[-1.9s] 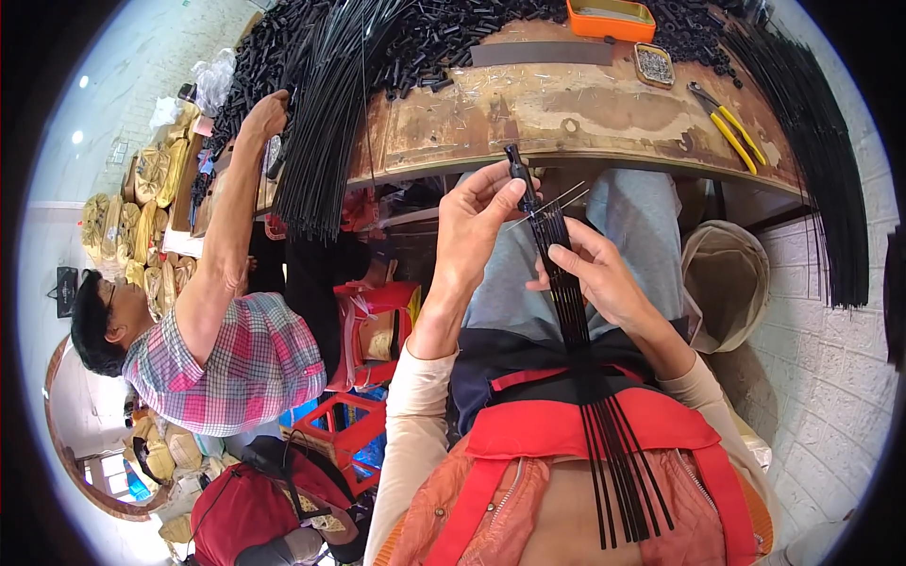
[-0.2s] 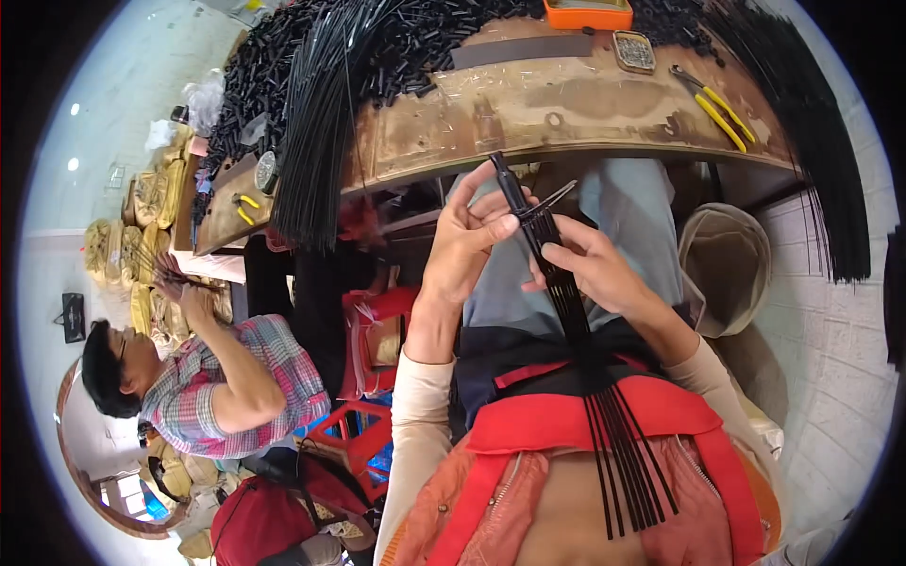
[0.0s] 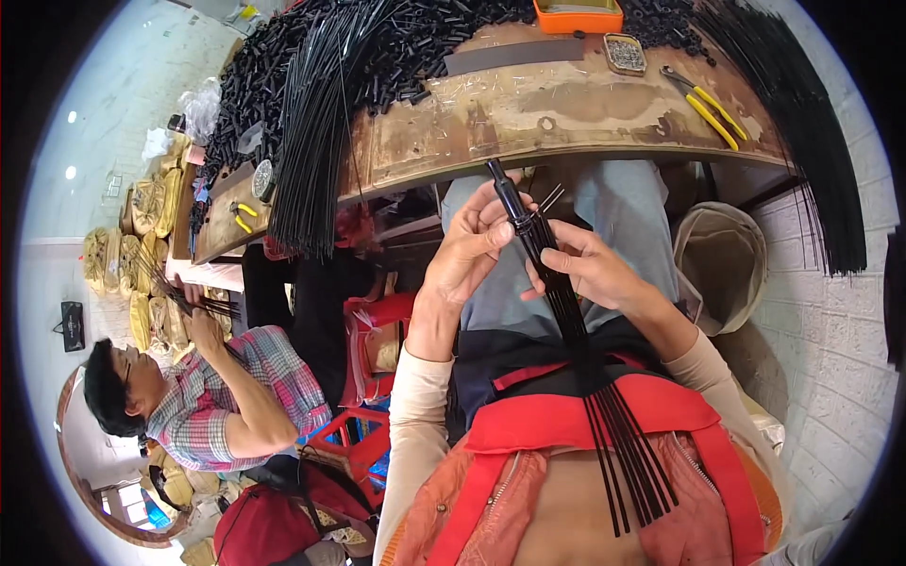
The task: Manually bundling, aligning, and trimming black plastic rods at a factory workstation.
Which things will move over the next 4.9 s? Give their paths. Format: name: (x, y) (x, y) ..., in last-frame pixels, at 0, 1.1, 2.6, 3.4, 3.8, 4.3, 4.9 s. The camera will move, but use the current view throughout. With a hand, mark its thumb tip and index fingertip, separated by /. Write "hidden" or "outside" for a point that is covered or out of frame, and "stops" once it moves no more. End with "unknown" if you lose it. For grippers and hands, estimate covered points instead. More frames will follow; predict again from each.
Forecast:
bundle of black rods with plastic hub: (572, 328) (484, 237) (482, 238) (473, 233) (477, 222) (472, 227) (482, 222)
left hand: (514, 226)/(509, 180) (456, 210)/(454, 181) (441, 199)/(454, 175) (494, 217)/(481, 205) (506, 206)/(499, 194) (507, 208)/(492, 190) (514, 209)/(510, 193)
right hand: (547, 250)/(523, 241) (490, 226)/(482, 224) (498, 231)/(486, 230) (499, 232)/(497, 223) (502, 228)/(498, 218) (505, 226)/(498, 219) (517, 223)/(514, 222)

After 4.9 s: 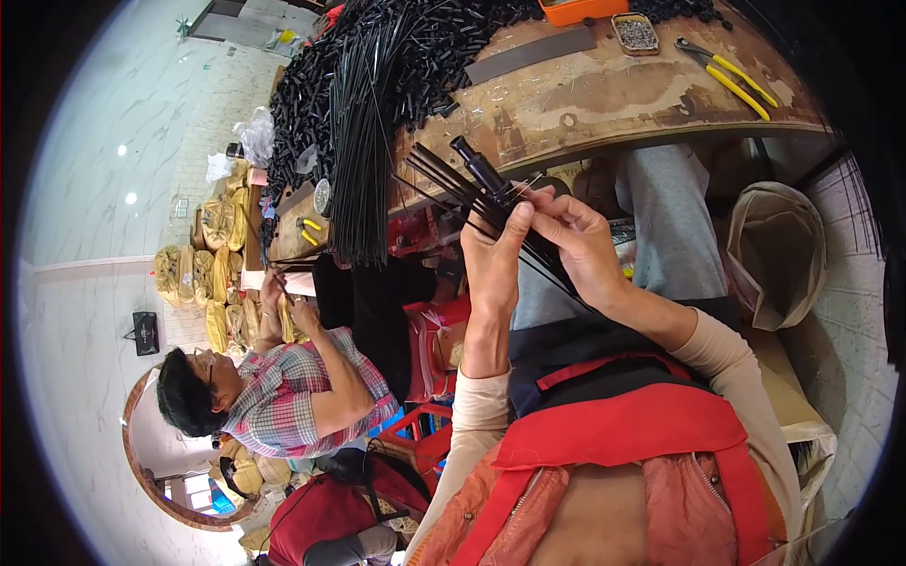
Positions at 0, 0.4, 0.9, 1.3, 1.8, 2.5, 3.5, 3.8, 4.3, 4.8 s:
bundle of black rods with plastic hub: (504, 219) (506, 217) (535, 208) (566, 202) (553, 210) (564, 236) (545, 218) (544, 221) (544, 223) (548, 228)
yellow-handled cutting pliers: (728, 76) (728, 76) (728, 76) (719, 70) (686, 227) (662, 275) (637, 212) (623, 251) (649, 263) (641, 246)
left hand: (529, 204)/(526, 190) (531, 206)/(530, 203) (556, 196)/(568, 198) (593, 205)/(590, 193) (594, 211)/(595, 201) (598, 251)/(612, 212) (581, 220)/(598, 193) (577, 227)/(596, 204) (576, 237)/(599, 211) (578, 232)/(585, 239)
right hand: (540, 217)/(537, 216) (541, 219)/(513, 205) (559, 221)/(542, 198) (729, 94)/(740, 67) (682, 228)/(669, 214) (649, 302)/(645, 260) (656, 257)/(671, 220) (628, 249)/(633, 287) (657, 282)/(642, 249) (637, 261)/(664, 289)

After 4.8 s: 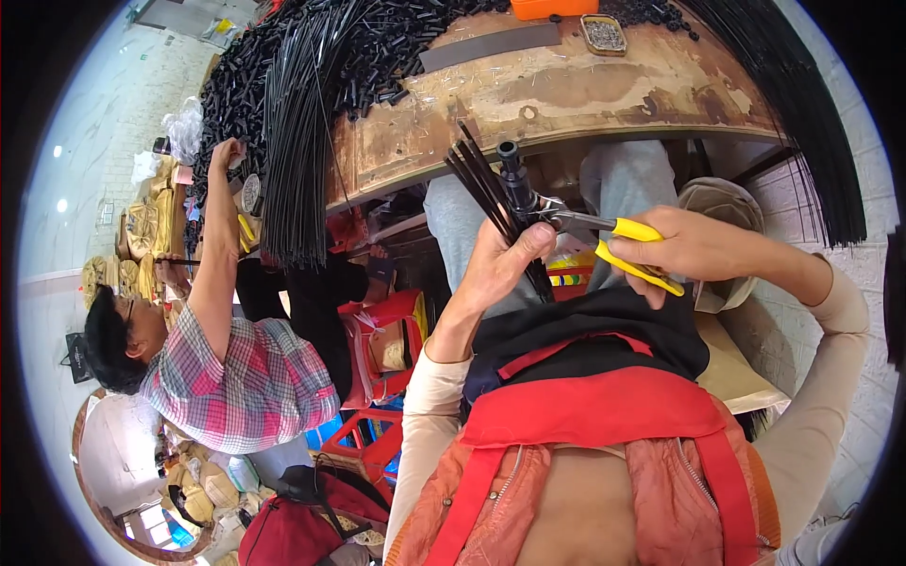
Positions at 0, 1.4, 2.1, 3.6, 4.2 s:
yellow-handled cutting pliers: (612, 238) (615, 181) (617, 226) (633, 252) (607, 241)
left hand: (546, 224)/(550, 231) (552, 209)/(542, 221) (564, 227)/(562, 222) (572, 237)/(582, 206) (565, 231)/(561, 217)
right hand: (609, 252)/(631, 279) (630, 194)/(590, 148) (633, 261)/(619, 212) (654, 295)/(637, 275) (614, 258)/(613, 267)

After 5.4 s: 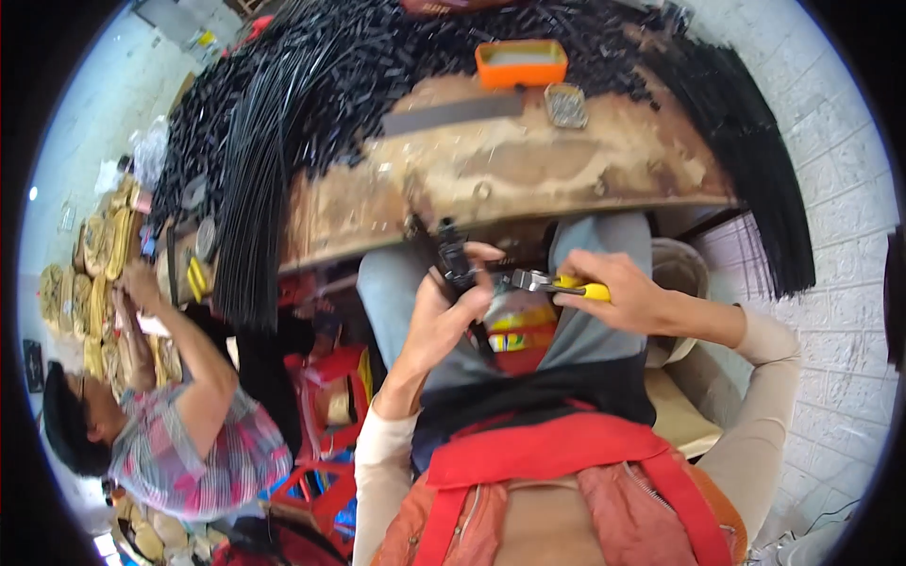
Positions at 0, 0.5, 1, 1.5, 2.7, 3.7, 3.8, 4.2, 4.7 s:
bundle of black rods with plastic hub: (456, 280) (468, 244) (468, 290) (444, 321) (456, 310) (460, 321) (463, 317) (467, 279) (270, 306)
yellow-handled cutting pliers: (561, 284) (560, 110) (597, 80) (552, 243) (535, 276) (557, 355) (570, 348) (549, 266) (610, 189)
left hand: (494, 289)/(494, 263) (493, 231)/(499, 229) (497, 281)/(503, 267) (463, 319)/(478, 272) (450, 306)/(497, 250) (455, 312)/(503, 303) (461, 309)/(509, 303) (456, 244)/(496, 251) (190, 305)/(231, 249)
right hand: (568, 290)/(574, 274) (584, 111)/(581, 104) (572, 80)/(563, 85) (521, 260)/(512, 256) (527, 298)/(535, 293) (553, 355)/(567, 370) (566, 351)/(572, 355) (548, 287)/(554, 270) (539, 382)/(508, 358)

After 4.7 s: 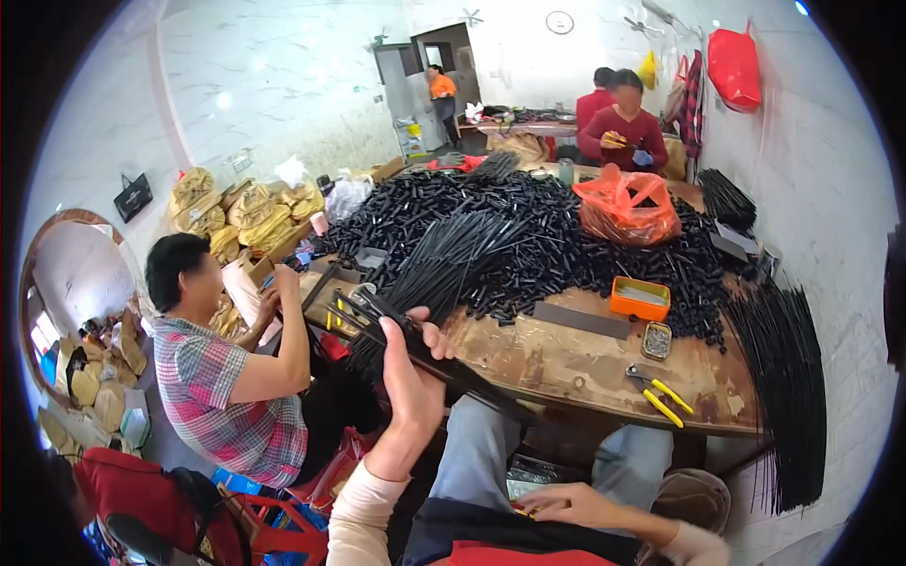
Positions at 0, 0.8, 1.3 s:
bundle of black rods with plastic hub: (436, 359) (549, 476) (563, 471)
left hand: (391, 321)/(434, 315) (547, 459)/(560, 462) (565, 464)/(563, 455)
right hand: (556, 513)/(542, 490) (554, 484)/(562, 463) (566, 471)/(578, 461)

